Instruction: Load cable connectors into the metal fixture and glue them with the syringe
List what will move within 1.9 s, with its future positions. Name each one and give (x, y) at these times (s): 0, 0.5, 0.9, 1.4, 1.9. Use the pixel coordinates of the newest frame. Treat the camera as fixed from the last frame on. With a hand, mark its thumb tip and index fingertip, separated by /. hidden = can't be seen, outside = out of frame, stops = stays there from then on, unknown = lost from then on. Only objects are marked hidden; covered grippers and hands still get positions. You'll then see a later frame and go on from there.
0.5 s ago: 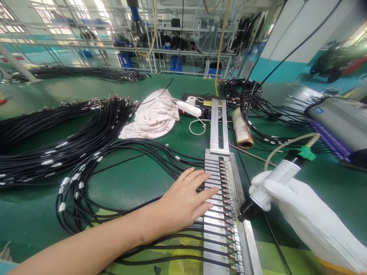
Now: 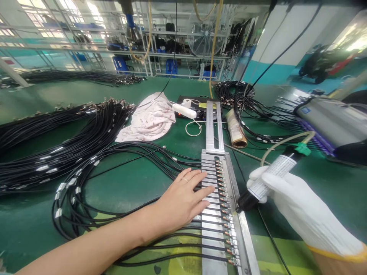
black glue syringe with white label and green cap: (271, 176) (296, 205) (293, 206) stops
right hand: (259, 174)/(252, 177) (285, 193)/(274, 196) (281, 194)/(270, 196) (279, 197)/(269, 196) (277, 198)/(267, 197)

